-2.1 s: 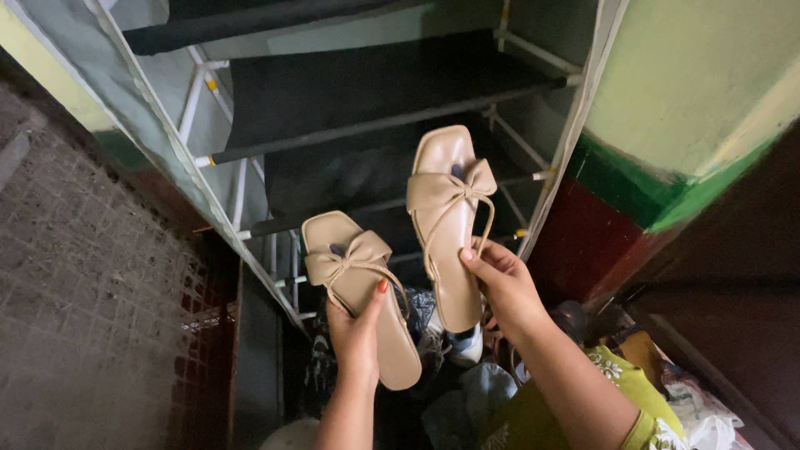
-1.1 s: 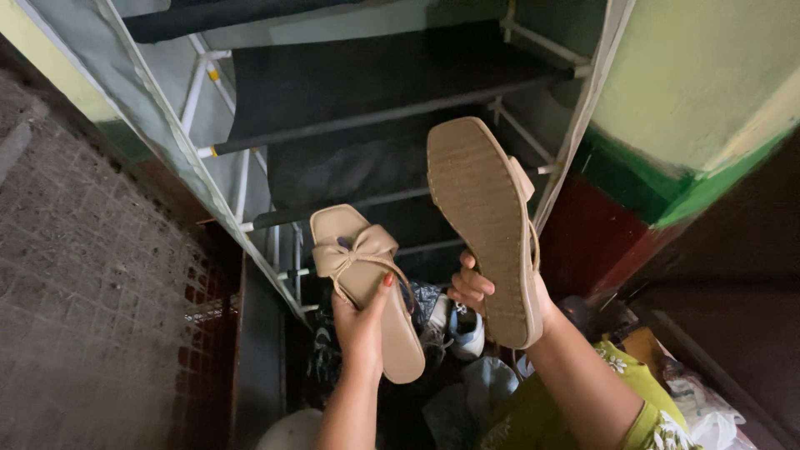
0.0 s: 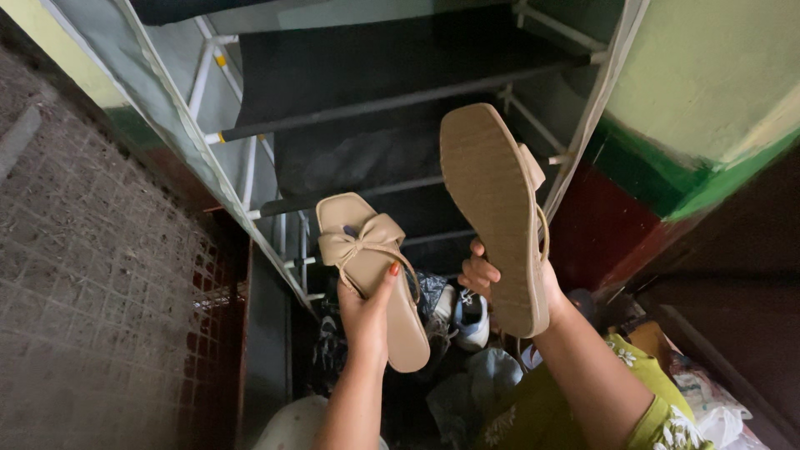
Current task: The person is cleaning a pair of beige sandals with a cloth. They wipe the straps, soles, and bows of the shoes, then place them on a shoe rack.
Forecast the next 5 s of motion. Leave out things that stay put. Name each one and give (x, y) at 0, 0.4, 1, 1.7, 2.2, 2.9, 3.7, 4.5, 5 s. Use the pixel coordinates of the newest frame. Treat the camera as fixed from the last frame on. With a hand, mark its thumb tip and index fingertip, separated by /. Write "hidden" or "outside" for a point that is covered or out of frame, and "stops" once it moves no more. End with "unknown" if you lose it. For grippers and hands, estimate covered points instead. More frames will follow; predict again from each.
beige sandal with bow: (499, 216) (485, 216) (489, 217) (482, 217) (480, 218) (485, 214) (474, 217) (460, 237) (483, 208)
beige sandal with bow: (372, 276) (372, 275) (372, 277) (376, 283) (372, 280) (387, 280) (383, 292) (390, 299) (403, 292)
left hand: (392, 268)/(369, 252) (392, 266)/(366, 251) (392, 268)/(369, 254) (395, 274)/(373, 255) (392, 272)/(369, 253) (366, 267)/(394, 267) (392, 271)/(400, 292) (399, 277)/(408, 296) (381, 270)/(415, 282)
right hand: (509, 231)/(482, 251) (499, 232)/(476, 240) (506, 228)/(487, 231) (502, 232)/(482, 235) (497, 238)/(470, 245) (506, 239)/(474, 250) (491, 239)/(469, 254) (481, 252)/(458, 269) (502, 212)/(492, 219)

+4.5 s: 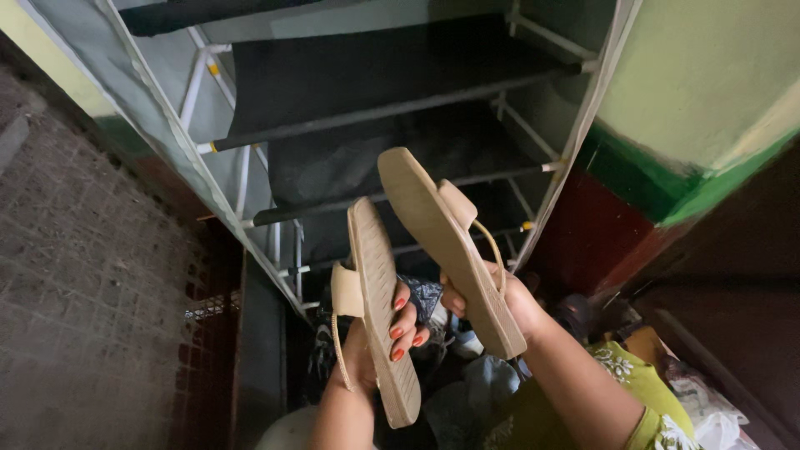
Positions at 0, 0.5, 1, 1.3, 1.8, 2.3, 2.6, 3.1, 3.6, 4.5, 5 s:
beige sandal with bow: (450, 247) (470, 218) (496, 180) (483, 161) stops
beige sandal with bow: (379, 310) (391, 302) (381, 304) (382, 296) (389, 288) (393, 251) (400, 229) (422, 239) stops
left hand: (388, 287)/(397, 306) (369, 279)/(403, 292) (358, 273)/(387, 290) (363, 271)/(371, 274) (397, 278)/(385, 268) (429, 294)/(419, 277) (407, 283)/(391, 283) (406, 300)/(390, 273) (406, 307)/(393, 277) (415, 299)/(401, 277) (414, 299)/(403, 282)
right hand: (470, 262)/(447, 279) (489, 221)/(480, 228) (505, 184)/(502, 184) (503, 184)/(500, 173) (435, 296)/(432, 282) (432, 292)/(422, 283) (432, 289)/(441, 273) (415, 293)/(416, 282) (416, 290)/(413, 287) stops

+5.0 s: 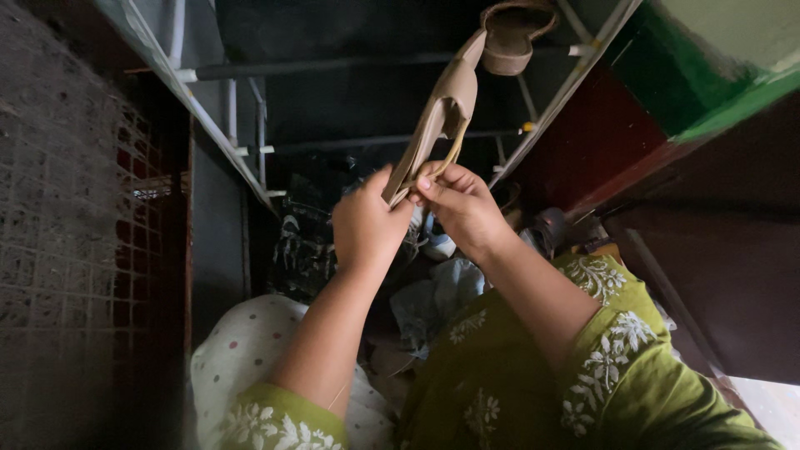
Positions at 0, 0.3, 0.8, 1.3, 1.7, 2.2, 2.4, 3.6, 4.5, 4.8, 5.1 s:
beige sandal with bow: (434, 127) (435, 129) (441, 145) (435, 148) (424, 145) (412, 120) stops
left hand: (415, 192)/(405, 171) (415, 196)/(401, 175) (415, 199)/(406, 179) (428, 198)/(412, 198) (407, 169)/(413, 186) (396, 150)/(414, 157) (393, 143)/(413, 153) (395, 151)/(410, 156) stops
right hand: (425, 178)/(420, 178) (425, 178)/(419, 180) (420, 193)/(416, 161) (416, 185)/(419, 155) (481, 123)/(472, 125) (457, 145)/(450, 152) (456, 153)/(446, 148) (449, 170)/(445, 159) (449, 172)/(445, 160) (448, 172)/(444, 162) (443, 176)/(443, 169)

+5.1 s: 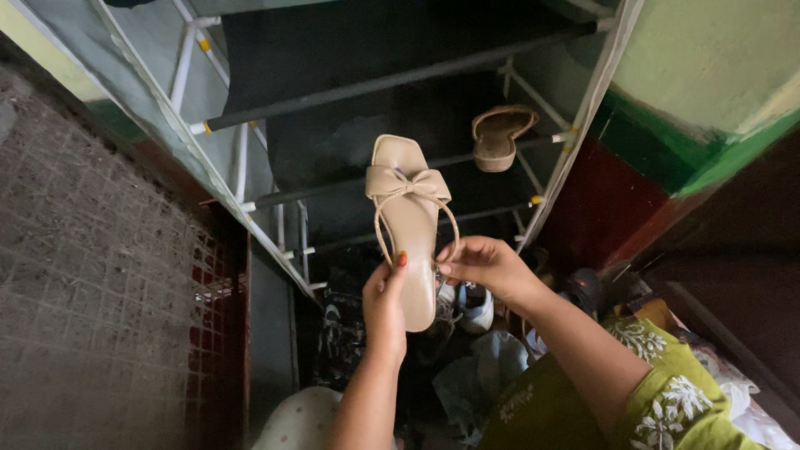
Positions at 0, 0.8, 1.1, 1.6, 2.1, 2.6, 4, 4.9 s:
beige sandal with bow: (409, 228) (415, 229) (433, 230) (435, 234) (436, 236) stops
left hand: (401, 257)/(416, 253) (406, 260)/(419, 260) (423, 264)/(422, 267) (428, 265)/(425, 270) (428, 268)/(424, 269) stops
right hand: (445, 269)/(445, 263) (460, 239)/(451, 241) (474, 220)/(467, 222) (477, 227)/(469, 224) (477, 230)/(470, 227) (476, 230)/(469, 227) (473, 236)/(466, 232) (478, 236)/(476, 225)

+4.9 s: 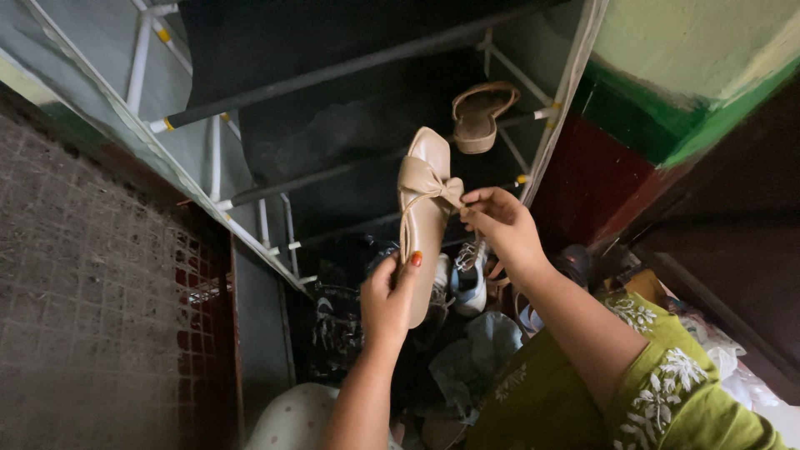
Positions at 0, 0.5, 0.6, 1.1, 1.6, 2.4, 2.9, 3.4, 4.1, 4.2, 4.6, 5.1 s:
beige sandal with bow: (425, 224) (427, 223) (427, 224) (427, 223) (426, 225) (410, 225) (401, 225) (392, 220) (394, 211) (401, 207) (463, 216) (473, 220)
left hand: (419, 256)/(411, 253) (423, 259)/(412, 251) (423, 258)/(412, 251) (423, 259)/(410, 249) (421, 260)/(412, 252) (400, 254)/(412, 258) (391, 249)/(411, 248) (396, 249)/(407, 248) (404, 253)/(406, 247) (409, 255)/(394, 244) (415, 271)/(409, 237) (435, 275)/(390, 225)
right hand: (467, 214)/(464, 203) (459, 213)/(461, 209) (460, 213)/(462, 208) (461, 215)/(463, 211) (460, 214)/(462, 209) (450, 224)/(451, 215) (437, 251)/(435, 243) (437, 264)/(433, 258) (437, 259)/(434, 255) (436, 259)/(427, 245) (422, 267)/(414, 245) (428, 261)/(422, 238)

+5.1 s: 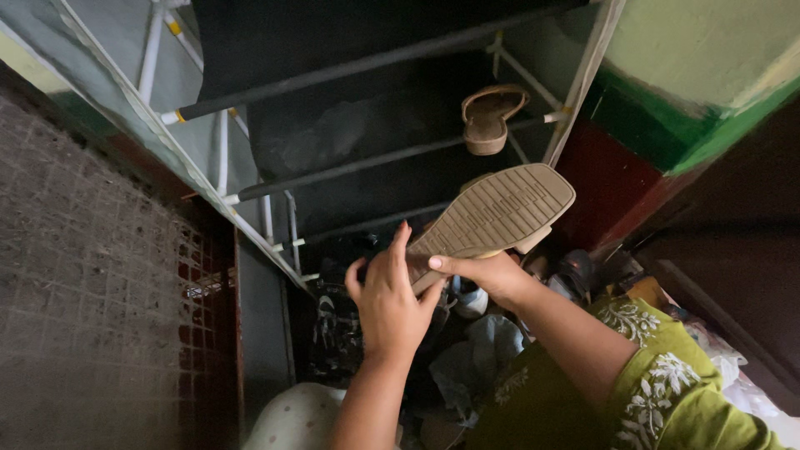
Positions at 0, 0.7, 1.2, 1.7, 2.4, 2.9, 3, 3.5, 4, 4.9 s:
beige sandal with bow: (485, 222) (473, 218) (426, 200) (423, 203) (423, 217) (424, 249) (429, 251) (465, 262) (487, 260) (466, 256)
pale blue-green cloth: (478, 354) (478, 354) (478, 354) (478, 353) (457, 351) (478, 415) outside hidden outside hidden
left hand: (444, 276)/(402, 224) (444, 273)/(392, 235) (414, 256)/(367, 247) (414, 258)/(373, 254) (418, 270)/(382, 267) (426, 292)/(422, 286) (429, 293)/(429, 289) (435, 329)/(471, 294) (451, 334)/(479, 313) (447, 333)/(465, 331)
right hand: (437, 262)/(431, 238) (474, 249)/(440, 239) (495, 330)/(482, 304) (506, 355)/(504, 337) (483, 323)/(486, 322) (557, 231)/(515, 225) (575, 239)/(521, 231) outside/(436, 401) (632, 372)/(673, 312) (475, 446)/(473, 352)

